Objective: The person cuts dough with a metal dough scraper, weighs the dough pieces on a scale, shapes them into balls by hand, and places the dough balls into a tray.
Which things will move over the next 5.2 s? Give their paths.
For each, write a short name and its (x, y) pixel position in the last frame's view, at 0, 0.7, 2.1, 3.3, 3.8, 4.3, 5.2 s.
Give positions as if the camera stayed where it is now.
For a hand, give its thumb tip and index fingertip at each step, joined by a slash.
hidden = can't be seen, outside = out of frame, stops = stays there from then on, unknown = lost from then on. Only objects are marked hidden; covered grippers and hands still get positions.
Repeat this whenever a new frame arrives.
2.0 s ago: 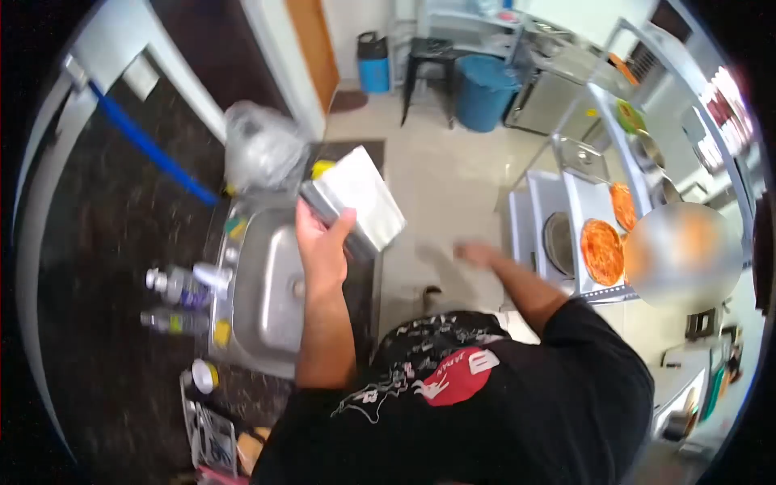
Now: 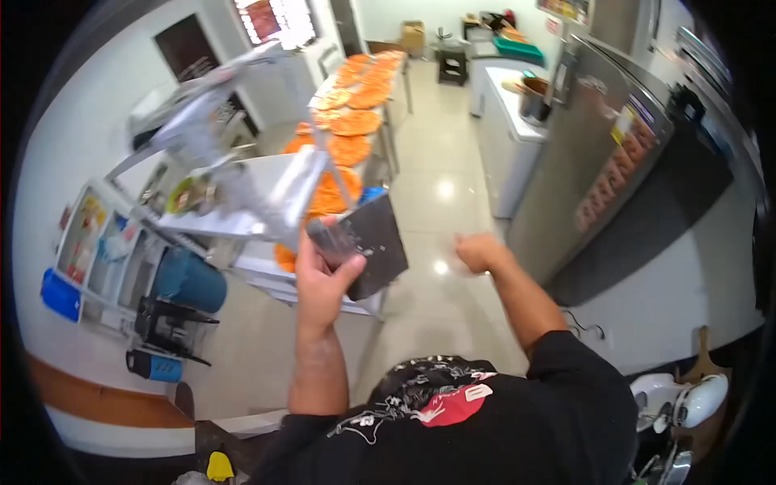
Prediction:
metal dough scraper: (361, 246) (468, 113) (503, 75) (500, 80) (517, 66) (522, 70) (542, 65)
portion of dough: hidden hidden (499, 79) (493, 77) (530, 60) (541, 73) (541, 73)
left hand: (361, 256)/(334, 217) (462, 105)/(462, 100) (500, 81)/(499, 77) (491, 76)/(493, 76) (528, 60)/(532, 60) (525, 61)/(528, 63) (537, 70)/(540, 71)
right hand: (485, 234)/(459, 227) (471, 124)/(474, 117) (505, 78)/(507, 73) (503, 81)/(506, 80) (516, 66)/(522, 67) (519, 68)/(527, 73) (539, 66)/(543, 66)

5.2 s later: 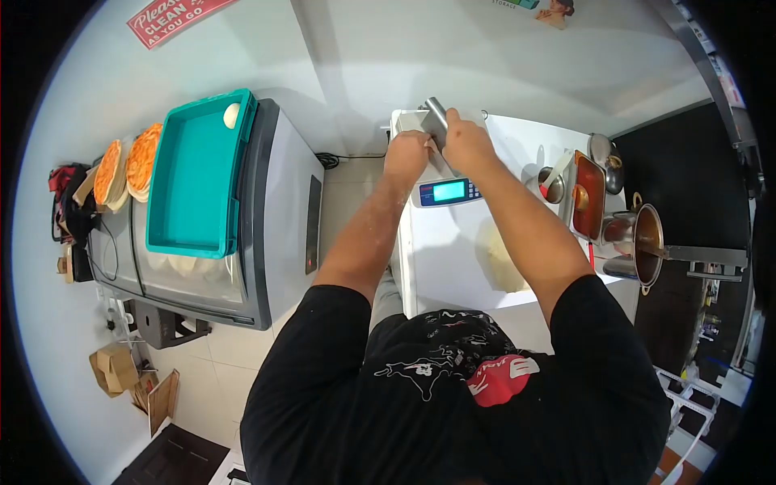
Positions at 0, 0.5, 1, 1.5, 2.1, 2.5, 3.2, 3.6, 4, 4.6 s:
metal dough scraper: (434, 122) (530, 182) (559, 237) (443, 137) (514, 154) (488, 230) (445, 123) (433, 121) (538, 200) (458, 259)
left hand: (426, 146)/(428, 137) (463, 219)/(461, 209) (483, 266)/(486, 245) (437, 178)/(432, 169) (481, 230)/(485, 224) (410, 225)/(419, 208) (424, 140)/(431, 132) (427, 141)/(428, 136) (478, 228)/(481, 216) (413, 211)/(417, 198)
right hand: (446, 139)/(451, 124) (543, 198)/(547, 174) (573, 252)/(575, 229) (470, 148)/(462, 131) (528, 170)/(528, 150) (511, 229)/(503, 208) (460, 139)/(465, 122) (453, 144)/(458, 128) (550, 216)/(558, 197) (483, 257)/(479, 240)

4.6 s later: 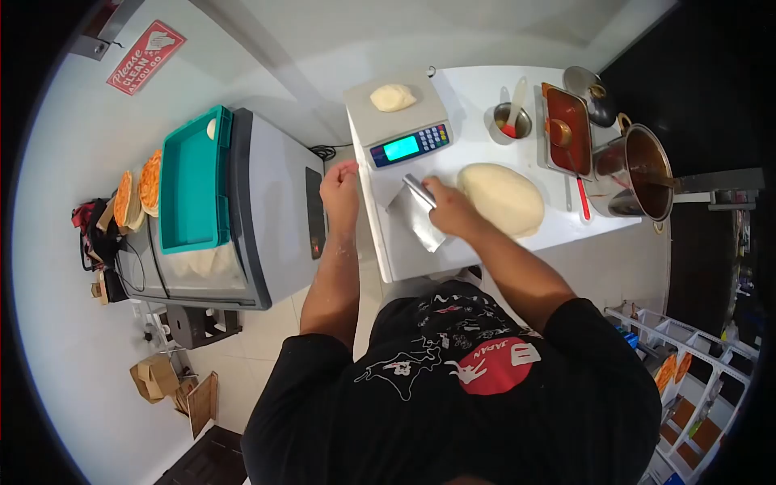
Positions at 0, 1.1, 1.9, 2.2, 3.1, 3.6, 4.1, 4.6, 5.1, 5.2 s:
metal dough scraper: (418, 212) (424, 189) stops
portion of dough: (393, 97) (389, 156) (420, 295) (394, 309) (396, 248) (348, 232) (239, 299) (170, 291) (185, 284) (183, 276)
left hand: (357, 171)/(361, 159) (368, 130)/(383, 140) (411, 270)/(415, 279) (380, 286)/(387, 295) (340, 220)/(369, 211) (303, 234)/(326, 237) (197, 303)/(220, 281) (140, 291)/(166, 288) (150, 278)/(175, 263) (152, 280)/(168, 261)
right hand: (439, 204)/(432, 188) (443, 139)/(421, 147) (457, 347)/(455, 339) (471, 325)/(480, 306) (399, 156)/(340, 167) (334, 228)/(329, 184) (223, 239)/(216, 215) (157, 255)/(163, 233) (166, 262)/(160, 221) (182, 255)/(181, 216)

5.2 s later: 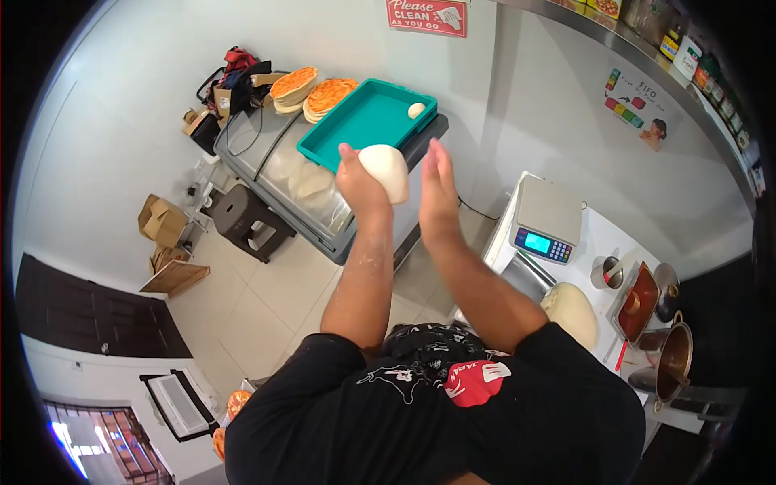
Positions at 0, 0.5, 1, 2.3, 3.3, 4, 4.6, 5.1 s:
metal dough scraper: (527, 276) (527, 276) (527, 276) (527, 276) (527, 276) (527, 276) (527, 276) (507, 286)
portion of dough: (384, 172) (456, 167) (484, 178) (410, 160) (359, 88) (392, 107) stops
left hand: (357, 147)/(382, 152) (411, 125)/(424, 123) (450, 147)/(466, 124) (374, 145)/(401, 129) (342, 81)/(364, 76) (388, 102)/(385, 102) (447, 115)/(453, 104) (522, 231)/(528, 231)
right hand: (422, 161)/(438, 142) (488, 125)/(464, 105) (508, 145)/(473, 128) (465, 126)/(452, 119) (395, 70)/(390, 69) (408, 94)/(405, 100) (484, 122)/(481, 123) (532, 285)/(535, 279)

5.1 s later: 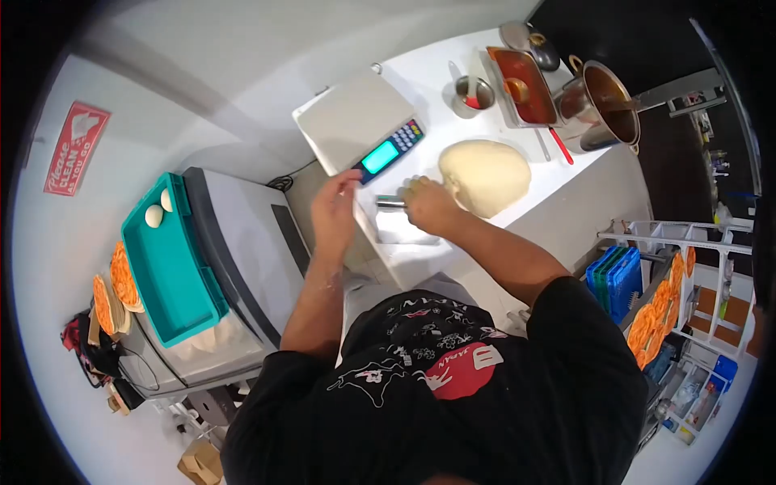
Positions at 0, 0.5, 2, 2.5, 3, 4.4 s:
metal dough scraper: (404, 219) (551, 197) (478, 193) (458, 170) (474, 176) (407, 197)
portion of dough: hidden hidden (374, 121) (344, 109) (344, 109) (360, 107)
left hand: (356, 186)/(361, 177) (474, 157)/(468, 145) (379, 129)/(360, 103) (324, 109)/(306, 100) (439, 209)/(427, 189) (359, 111)/(351, 102)
right hand: (422, 200)/(418, 191) (560, 206)/(566, 198) (490, 199)/(507, 186) (466, 174)/(476, 155) (493, 175)/(490, 160) (369, 72)/(361, 84)

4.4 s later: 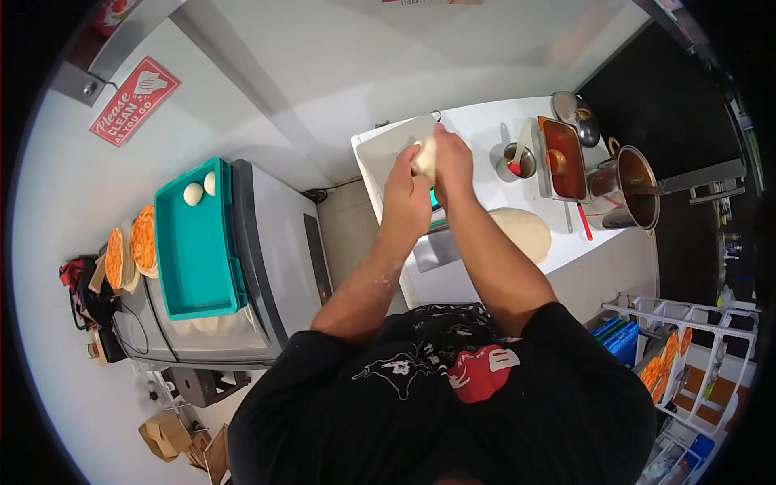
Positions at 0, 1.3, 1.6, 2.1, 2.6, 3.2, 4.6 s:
portion of dough: (424, 159) (340, 327) (267, 383) (209, 405) (168, 361) (136, 316) (122, 356)
left hand: (426, 166)/(420, 154) (274, 343)/(313, 328) (221, 407)/(234, 386) (166, 419)/(183, 405) (141, 331)/(145, 326) (114, 319)/(122, 308) (108, 368)/(108, 352)
right hand: (439, 129)/(428, 137) (324, 311)/(293, 286) (255, 352)/(239, 326) (174, 411)/(158, 395) (169, 294)/(170, 289) (126, 287)/(132, 277) (98, 346)/(99, 347)

